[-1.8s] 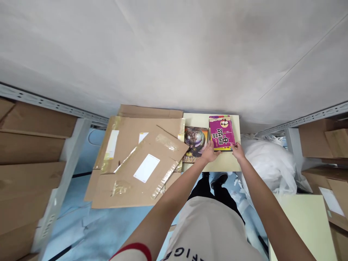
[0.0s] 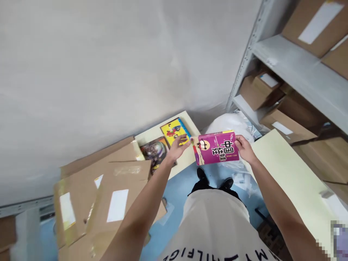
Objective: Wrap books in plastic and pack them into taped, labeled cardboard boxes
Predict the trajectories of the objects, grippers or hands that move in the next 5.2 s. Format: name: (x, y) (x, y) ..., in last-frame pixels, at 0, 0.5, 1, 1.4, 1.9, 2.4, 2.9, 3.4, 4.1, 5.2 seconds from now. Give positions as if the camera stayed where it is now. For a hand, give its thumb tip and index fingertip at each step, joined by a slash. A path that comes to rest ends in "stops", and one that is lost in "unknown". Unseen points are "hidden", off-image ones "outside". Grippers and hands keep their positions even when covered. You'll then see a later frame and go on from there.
purple children's book: (216, 148) (290, 181) (314, 183) (314, 178) (319, 185) (322, 192) (331, 187) (335, 179) (335, 185) (339, 190)
left hand: (192, 143)/(189, 138) (277, 174)/(271, 171) (305, 175)/(293, 173) (306, 171)/(298, 168) (302, 179)/(297, 175) (308, 181)/(300, 178) (306, 173)/(299, 176) (310, 174)/(299, 170) (316, 182)/(298, 177) (311, 185)/(303, 179)
right hand: (233, 141)/(231, 140) (314, 172)/(308, 169) (347, 204)/(324, 188) (328, 196)/(320, 190) (335, 203)/(326, 196) outside outside outside outside outside

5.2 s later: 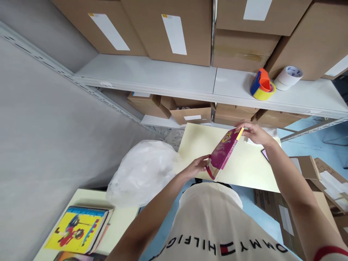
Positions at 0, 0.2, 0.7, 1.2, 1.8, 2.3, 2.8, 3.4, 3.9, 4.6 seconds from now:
purple children's book: (224, 152) (226, 149) (228, 151) (222, 147) (219, 149) (201, 142) (196, 143) (196, 140) stops
left hand: (210, 165)/(213, 157) (204, 160)/(212, 159) (210, 157)/(212, 154) (207, 155)/(208, 148) (204, 157)/(203, 147) (190, 149)/(191, 143) (186, 150)/(189, 144) (186, 150)/(188, 144) (186, 148)/(187, 142) (257, 87)/(250, 84)
right hand: (238, 134)/(235, 132) (235, 134)/(234, 133) (235, 134)/(233, 132) (232, 156)/(233, 142) (231, 157)/(231, 146) (208, 147)/(209, 142) (204, 148)/(203, 143) (203, 152)/(204, 147) (203, 150)/(206, 146) unknown

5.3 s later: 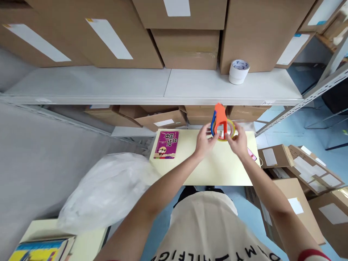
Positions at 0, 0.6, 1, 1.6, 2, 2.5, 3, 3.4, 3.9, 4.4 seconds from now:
orange and blue tape dispenser: (222, 124) (228, 162) (229, 162) (230, 160) (229, 163) stops
white plastic wrapping sheet: hidden hidden hidden hidden hidden hidden (96, 204) (37, 216) (16, 195) (129, 172)
left hand: (219, 133)/(213, 124) (226, 170)/(224, 161) (227, 174)/(224, 162) (195, 181)/(194, 174) (127, 206)/(127, 199) (122, 197)/(121, 191) (92, 206)/(88, 201) (14, 214)/(28, 216) (10, 214)/(20, 198) (116, 179)/(119, 165)
right hand: (225, 133)/(233, 122) (230, 168)/(235, 161) (231, 168)/(237, 161) (215, 162)/(218, 152) (155, 185)/(151, 180) (125, 190)/(118, 195) (93, 196)/(90, 196) (14, 215)/(43, 201) outside/(35, 175) (142, 148)/(154, 153)

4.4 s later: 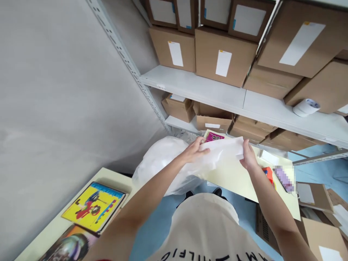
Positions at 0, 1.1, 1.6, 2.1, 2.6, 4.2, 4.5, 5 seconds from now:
purple children's book: (214, 138) (214, 138) (214, 138) (214, 138) (214, 138) (214, 144) (215, 137) (232, 135)
white plastic wrapping sheet: (220, 152) (242, 157) (245, 161) (244, 165) (235, 166) (219, 167) stops
left hand: (211, 153)/(207, 144) (223, 159)/(221, 141) (252, 164)/(251, 165) (252, 156)/(251, 153) (215, 154)/(210, 152) (206, 150)/(206, 147) (208, 144)/(208, 140) (221, 140)/(220, 133)
right hand: (246, 138)/(239, 145) (265, 155)/(267, 159) (252, 160)/(254, 162) (258, 156)/(259, 155) (262, 164)/(262, 167) (217, 149)/(218, 147) (221, 143)/(221, 140) (239, 141)/(240, 138)

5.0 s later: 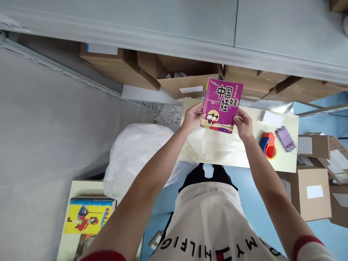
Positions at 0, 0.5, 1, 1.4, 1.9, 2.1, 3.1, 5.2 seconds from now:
purple children's book: (221, 106) (239, 148) (239, 148) (242, 150) (244, 151) (237, 151) (228, 149) (211, 144)
white plastic wrapping sheet: (215, 147) (215, 147) (215, 147) (216, 144) (228, 146) (224, 146) (223, 148) (211, 143)
left hand: (206, 115)/(204, 103) (225, 153)/(225, 144) (225, 154)/(226, 146) (231, 157)/(233, 149) unknown
right hand: (234, 116)/(234, 107) (247, 155)/(245, 149) (241, 157)/(246, 147) (248, 154)/(248, 153) (240, 158)/(241, 154) (238, 158)/(236, 152) (233, 158)/(234, 147) (216, 153)/(221, 146)

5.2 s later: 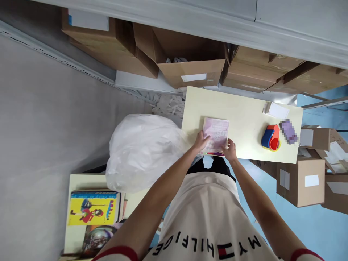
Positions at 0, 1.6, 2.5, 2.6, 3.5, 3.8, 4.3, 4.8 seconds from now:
purple children's book: (215, 136) (199, 106) (202, 106) stops
white plastic wrapping sheet: (215, 135) (199, 104) (202, 104) stops
left hand: (209, 136)/(205, 132) (191, 117)/(188, 112) (199, 196)/(197, 190) (194, 211)/(191, 203) outside outside outside outside
right hand: (220, 145)/(225, 138) (206, 124)/(213, 114) (212, 177)/(209, 169) (204, 187)/(202, 178) outside outside outside/(100, 258) outside

